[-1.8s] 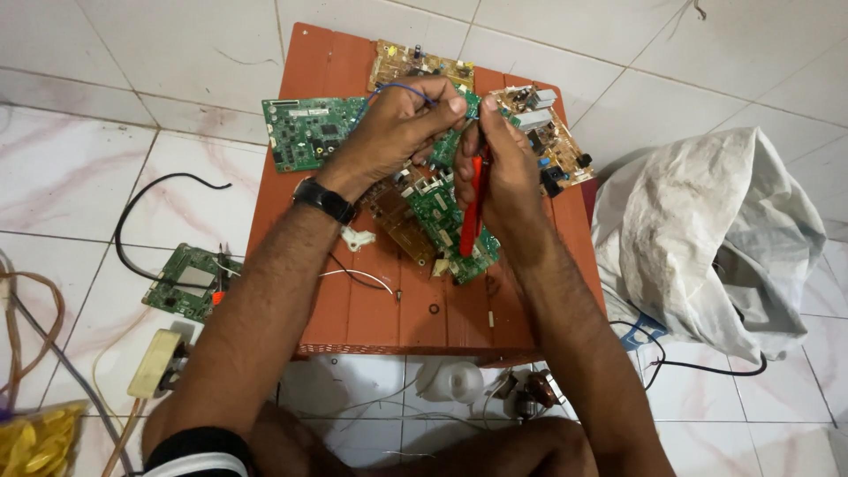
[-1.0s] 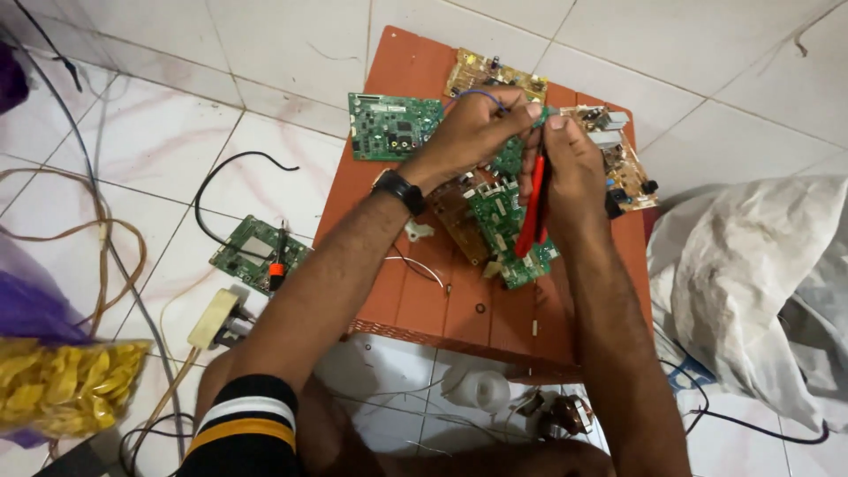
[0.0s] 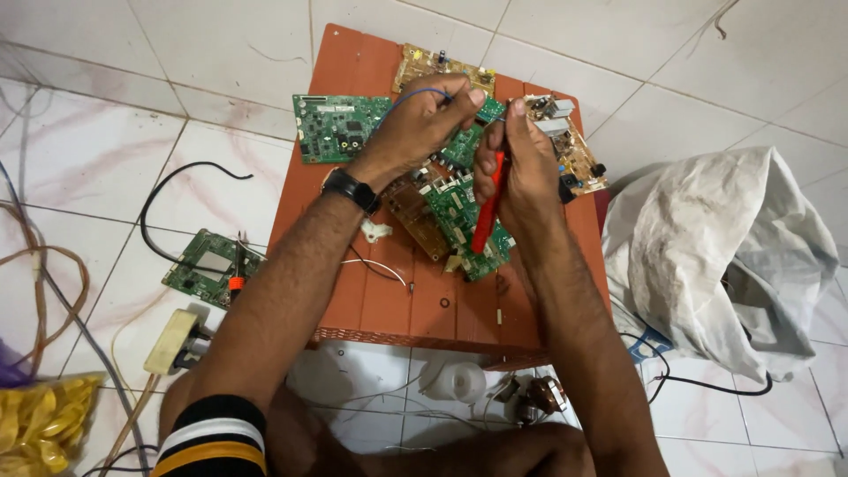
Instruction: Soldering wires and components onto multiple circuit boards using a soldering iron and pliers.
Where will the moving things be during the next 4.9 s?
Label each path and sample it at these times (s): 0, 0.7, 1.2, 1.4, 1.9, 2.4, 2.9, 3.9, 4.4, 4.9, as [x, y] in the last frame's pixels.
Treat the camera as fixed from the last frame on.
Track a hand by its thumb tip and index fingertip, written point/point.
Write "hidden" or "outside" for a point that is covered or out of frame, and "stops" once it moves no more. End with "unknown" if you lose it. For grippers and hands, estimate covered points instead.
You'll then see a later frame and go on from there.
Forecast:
thin blue wire: [408, 94] [412, 91] [417, 92] [419, 92] [405, 70] [423, 94] [417, 90] [429, 144] [421, 147] [420, 145]
red utility knife: [492, 193] [483, 188] [491, 191] [489, 188] [519, 177] [511, 175] [511, 173] [507, 177] stops
left hand: [478, 94]/[466, 124] [476, 86]/[461, 110] [485, 105]/[472, 117] [485, 105]/[472, 117] [463, 78]/[455, 87] [485, 113]/[479, 116] [487, 109]/[482, 107] [486, 119]/[473, 128] [487, 117]/[480, 120] [486, 128]/[475, 129]
right hand: [527, 106]/[496, 145] [517, 107]/[482, 130] [520, 105]/[492, 131] [525, 103]/[495, 134] [528, 106]/[520, 116] [511, 113]/[512, 121] [515, 109]/[515, 123] [510, 115]/[505, 126] stops

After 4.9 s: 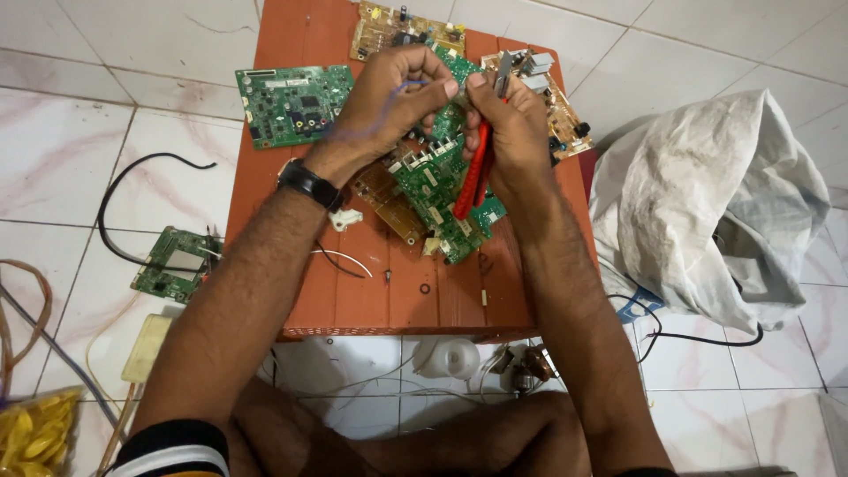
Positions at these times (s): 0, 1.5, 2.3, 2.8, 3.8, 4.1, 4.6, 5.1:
thin blue wire: [383, 114] [368, 120] [362, 125] [356, 116] [386, 126] [423, 133] [378, 118] [356, 112]
red utility knife: [480, 147] [485, 148] [586, 222] [575, 254] [556, 311] stops
green circuit board with tan outline and jacks: [444, 196] [444, 196] [444, 196] [444, 196] [455, 197] [466, 185] [458, 177] [453, 175]
left hand: [454, 90]/[442, 92] [462, 88]/[454, 92] [454, 85]/[444, 92] [445, 84]/[435, 94] [439, 92]/[435, 99] [443, 109]/[435, 116] [443, 80]/[434, 95] [444, 74]/[441, 89]
right hand: [479, 77]/[477, 90] [484, 76]/[482, 91] [601, 146]/[577, 142] [507, 221]/[523, 225] [456, 272]/[456, 222] [455, 270]/[460, 220] [459, 268]/[458, 222] [457, 264]/[456, 228]

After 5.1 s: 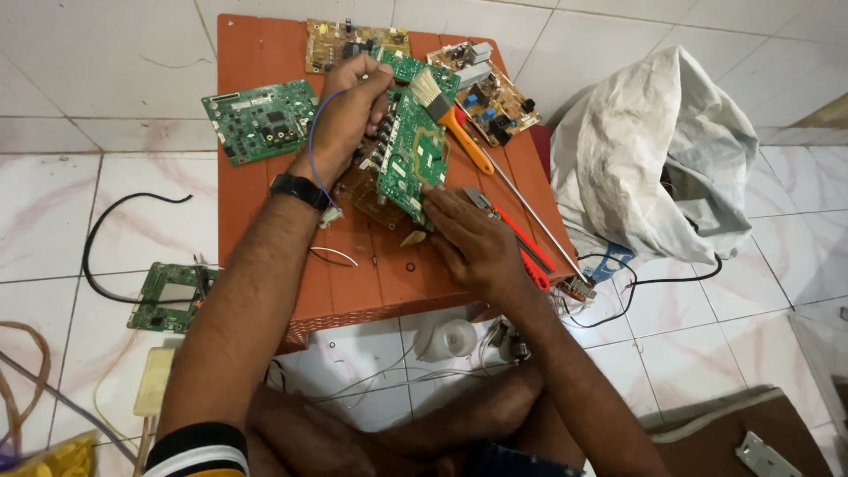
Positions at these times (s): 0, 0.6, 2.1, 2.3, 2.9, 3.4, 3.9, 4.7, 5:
thin blue wire: [317, 118] [313, 119] [322, 136] [295, 151] [327, 446] [353, 361] [362, 326] [381, 380] [388, 378]
green circuit board with tan outline and jacks: [413, 158] [406, 158] [404, 175] [403, 184] stops
left hand: [388, 71]/[389, 85] [380, 73]/[374, 92] [387, 96]/[376, 109] [394, 102]/[378, 110] [407, 392]/[409, 403] [387, 367]/[389, 349] [324, 336]/[342, 317] [317, 324]/[316, 308] [303, 323]/[287, 335]
right hand: [432, 238]/[424, 204] [444, 237]/[431, 217] [456, 224]/[446, 204] [453, 224]/[446, 201] [418, 401]/[416, 388] [464, 371]/[462, 371] [473, 404]/[465, 400] [472, 455]/[470, 453] [481, 435]/[479, 423]

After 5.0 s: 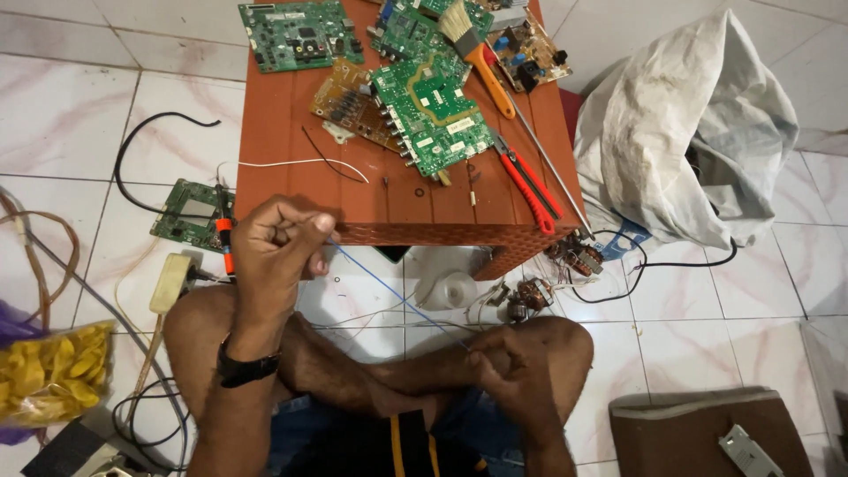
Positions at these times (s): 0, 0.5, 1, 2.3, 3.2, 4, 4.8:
thin blue wire: [395, 293] [395, 295] [364, 321] hidden hidden hidden hidden
orange and black soldering iron: [224, 224] [224, 224] [224, 224] [224, 224] [84, 180] [223, 213] [272, 226]
left hand: [325, 222]/[310, 231] [313, 225]/[287, 254] [288, 290]/[277, 273] [220, 245]/[204, 250] [114, 221]/[92, 225] [229, 274]/[216, 278] [276, 277]/[269, 284]
right hand: [473, 364]/[474, 354] [482, 356]/[483, 348] [440, 368]/[445, 354] [381, 356]/[381, 351] [402, 364]/[400, 362] [336, 279]/[327, 266] [351, 274]/[349, 266]

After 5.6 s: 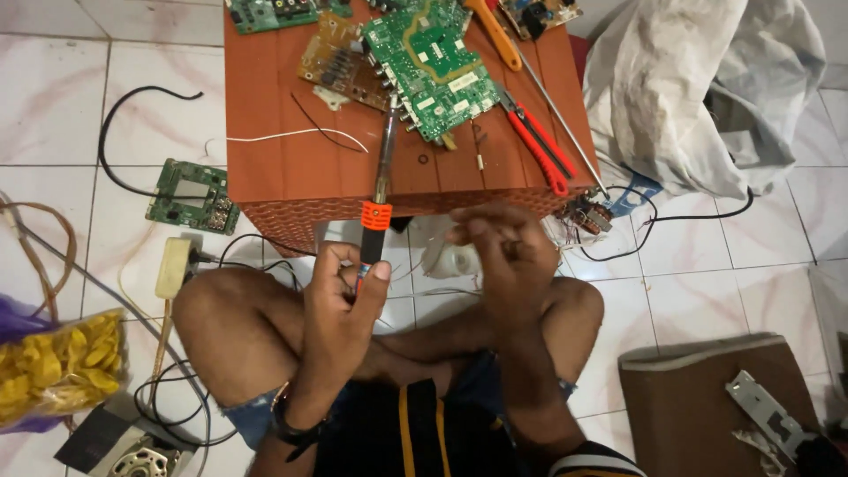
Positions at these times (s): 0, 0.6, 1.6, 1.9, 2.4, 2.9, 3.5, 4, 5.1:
orange and black soldering iron: [376, 216] [387, 238] [362, 243] [418, 251] [460, 249] [450, 244] [456, 242] [556, 224] [489, 231]
thin silver solder wire: hidden [504, 258] [452, 334] [439, 310] [416, 267] [419, 274] [415, 277] [346, 285] [400, 267]
left hand: [381, 272]/[365, 269] [388, 294]/[376, 283] [372, 297]/[359, 289] [417, 314]/[401, 301] [425, 288]/[426, 281] [431, 296]/[437, 270] [426, 288]/[428, 288] [323, 282]/[331, 261] [398, 273]/[404, 280]
right hand: [476, 226]/[480, 215] [560, 217]/[567, 202] [467, 262]/[451, 236] [395, 280]/[381, 263] [445, 271]/[417, 226] [439, 267]/[417, 224] [443, 263]/[417, 229] [523, 247]/[522, 240] [444, 251]/[449, 260]

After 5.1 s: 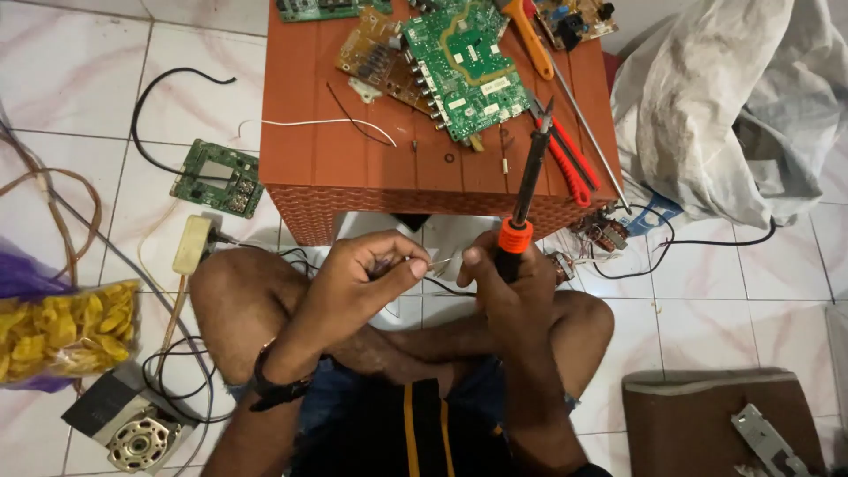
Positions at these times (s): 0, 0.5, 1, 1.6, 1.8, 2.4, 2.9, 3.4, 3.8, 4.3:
orange and black soldering iron: [514, 236] [533, 223] [778, 277] [599, 129] [671, 126] [539, 152] [512, 158] [506, 156] stops
thin silver solder wire: [424, 264] [368, 174] [391, 90] [395, 77] [396, 85] [401, 90] [404, 95] stops
left hand: [423, 269]/[427, 276] [383, 181]/[386, 175] [397, 87]/[394, 90] [397, 80]/[394, 84] [404, 87]/[400, 91] [404, 90]/[399, 93] [406, 97]/[399, 99] stops
right hand: [468, 252]/[471, 261] [504, 258]/[518, 251] [708, 322]/[731, 254] [641, 201]/[628, 165] [674, 193]/[712, 173] [571, 180]/[576, 180] [542, 186]/[548, 180] [536, 181]/[539, 177] stops

